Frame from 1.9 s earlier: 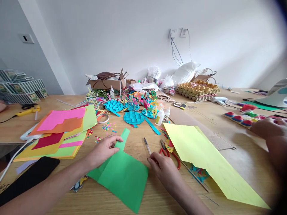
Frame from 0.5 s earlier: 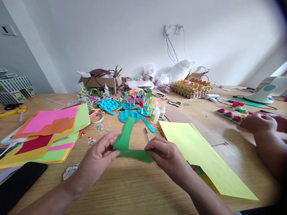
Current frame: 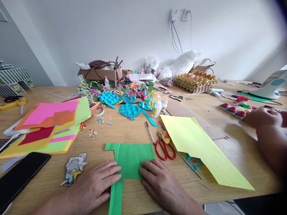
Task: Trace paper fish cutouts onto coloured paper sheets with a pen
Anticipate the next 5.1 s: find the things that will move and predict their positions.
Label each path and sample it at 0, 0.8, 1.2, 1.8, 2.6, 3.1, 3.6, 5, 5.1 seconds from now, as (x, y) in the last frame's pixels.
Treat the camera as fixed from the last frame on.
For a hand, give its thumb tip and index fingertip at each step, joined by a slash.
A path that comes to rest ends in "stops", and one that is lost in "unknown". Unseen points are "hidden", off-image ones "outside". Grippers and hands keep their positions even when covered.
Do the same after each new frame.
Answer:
yellow fish cutout: (77, 174) (77, 174) (77, 174) (77, 174) (77, 174) (75, 161) (76, 158) (79, 157) (83, 158)
grey long-finned fish cutout: (76, 163) (74, 163) (74, 163) (75, 166) (74, 160) (88, 182) stops
light blue fish cutout: (70, 177) (70, 177) (70, 177) (70, 177) (70, 177) (70, 177) (71, 173) (80, 163) (80, 163)
left hand: (108, 190)/(125, 176) (67, 170)/(78, 163) (62, 171)/(71, 165) (67, 171)/(81, 163) (72, 167)/(74, 164) (72, 165)/(86, 156) (71, 158)/(78, 154) (77, 158)/(84, 153) (81, 160)/(88, 154)
right hand: (143, 175)/(139, 174) (142, 176)/(136, 174) (150, 172)/(142, 170) (151, 172)/(143, 171) (144, 174)/(138, 177) (144, 175)/(139, 181) (145, 176)/(139, 182) (135, 173)/(126, 170) (124, 169)/(116, 160)

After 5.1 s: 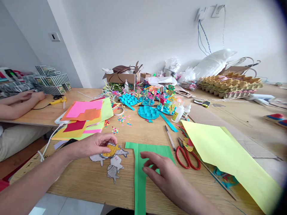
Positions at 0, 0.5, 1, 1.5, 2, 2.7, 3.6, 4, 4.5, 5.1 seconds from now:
pen: (170, 138) (170, 138) (170, 138) (170, 138) (170, 138) (170, 138) (170, 138) (170, 138) (170, 136) (178, 141)
slender grey fish cutout: (121, 152) (139, 149) (157, 159) (156, 160) (166, 158) (184, 156) (169, 158) (168, 159) stops
yellow fish cutout: (111, 150) (111, 148) (104, 148) (108, 145) stops
left hand: (109, 151)/(114, 147) (112, 149)/(116, 144) (107, 146)/(99, 149) (112, 143)/(111, 143) (117, 148)/(123, 149) (131, 199)/(147, 182) (156, 162)/(168, 160) (158, 161)/(166, 161) (156, 169)/(166, 161) (153, 167)/(165, 160)
right hand: (146, 167)/(138, 157) (148, 155)/(145, 158) (167, 165)/(162, 169) (167, 165)/(162, 170) (177, 163)/(172, 164) (192, 164)/(184, 163) (172, 170)/(161, 161) (170, 169)/(164, 165) (176, 144)/(174, 146) (181, 142)/(171, 138)

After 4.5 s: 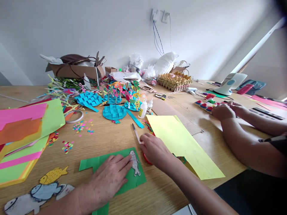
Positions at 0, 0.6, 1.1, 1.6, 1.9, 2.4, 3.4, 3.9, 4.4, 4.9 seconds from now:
pen: (137, 135) (143, 139) (160, 159) (148, 166) (146, 164) (146, 164) (160, 159) (157, 160) (157, 162) (157, 162)
left hand: (124, 178)/(134, 164) (122, 176)/(133, 163) (121, 175)/(133, 163) (120, 175)/(134, 162) (119, 175)/(134, 161) (122, 176)/(135, 161) (127, 172)/(135, 162) (126, 172)/(135, 162) (129, 173)/(136, 163) (130, 174)/(136, 162)
right hand: (141, 143)/(140, 145) (145, 141)/(136, 138) (150, 156)/(153, 161) (140, 173)/(136, 164) (139, 173)/(134, 161) (139, 170)/(133, 161) (146, 156)/(145, 157) (144, 159)/(143, 161) (144, 162)/(144, 164) (144, 162)/(144, 164)

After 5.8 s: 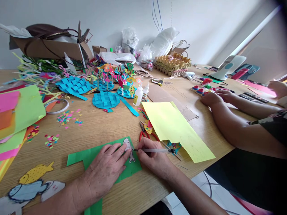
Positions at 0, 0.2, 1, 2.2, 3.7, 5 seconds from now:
pen: (153, 150) (153, 150) (153, 150) (148, 145) (141, 135) (140, 140)
right hand: (141, 151)/(141, 154) (140, 151)/(140, 154) (140, 151)/(141, 153) (137, 146)/(137, 149) (131, 138)/(130, 140) (129, 145)/(127, 146)

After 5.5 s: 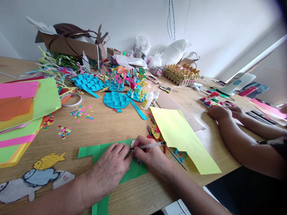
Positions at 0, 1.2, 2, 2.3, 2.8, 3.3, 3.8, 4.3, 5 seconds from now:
pen: (148, 146) (148, 146) (163, 147) (165, 150) (153, 154) (152, 155) (152, 155) (152, 153) (151, 152)
left hand: (126, 161)/(133, 155) (125, 163)/(133, 155) (129, 160)/(135, 156) (131, 152)/(138, 158) (129, 146)/(135, 154) (129, 146)/(135, 155) (130, 146)/(136, 155) (127, 145)/(134, 152) (127, 145)/(133, 153)
right hand: (137, 149)/(135, 150) (137, 152)/(135, 153) (147, 144)/(146, 146) (148, 150)/(148, 154) (137, 154)/(136, 155) (136, 155)/(135, 156) (137, 155)/(136, 157) (137, 154)/(135, 155) (137, 152)/(136, 154)

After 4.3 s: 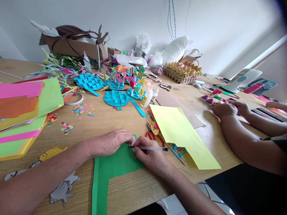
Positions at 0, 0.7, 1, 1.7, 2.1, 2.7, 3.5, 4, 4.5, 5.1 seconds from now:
pen: (150, 148) (150, 147) (149, 148) (153, 152) (155, 155) (156, 155) (156, 159) (158, 161) (159, 157) (158, 152)
left hand: (126, 140)/(133, 147) (127, 140)/(132, 148) (127, 141)/(132, 148) (128, 144)/(135, 152) (126, 145)/(137, 153) (126, 145)/(137, 154) (129, 148)/(139, 156) (129, 149)/(138, 157) (127, 148)/(138, 156) (126, 148)/(139, 156)
right hand: (135, 148)/(134, 149) (136, 147)/(135, 149) (136, 148)/(135, 150) (140, 153)/(138, 154) (143, 156)/(141, 158) (143, 156)/(141, 158) (143, 160)/(141, 161) (143, 162)/(142, 164) (144, 160)/(142, 163) (146, 157)/(145, 158)

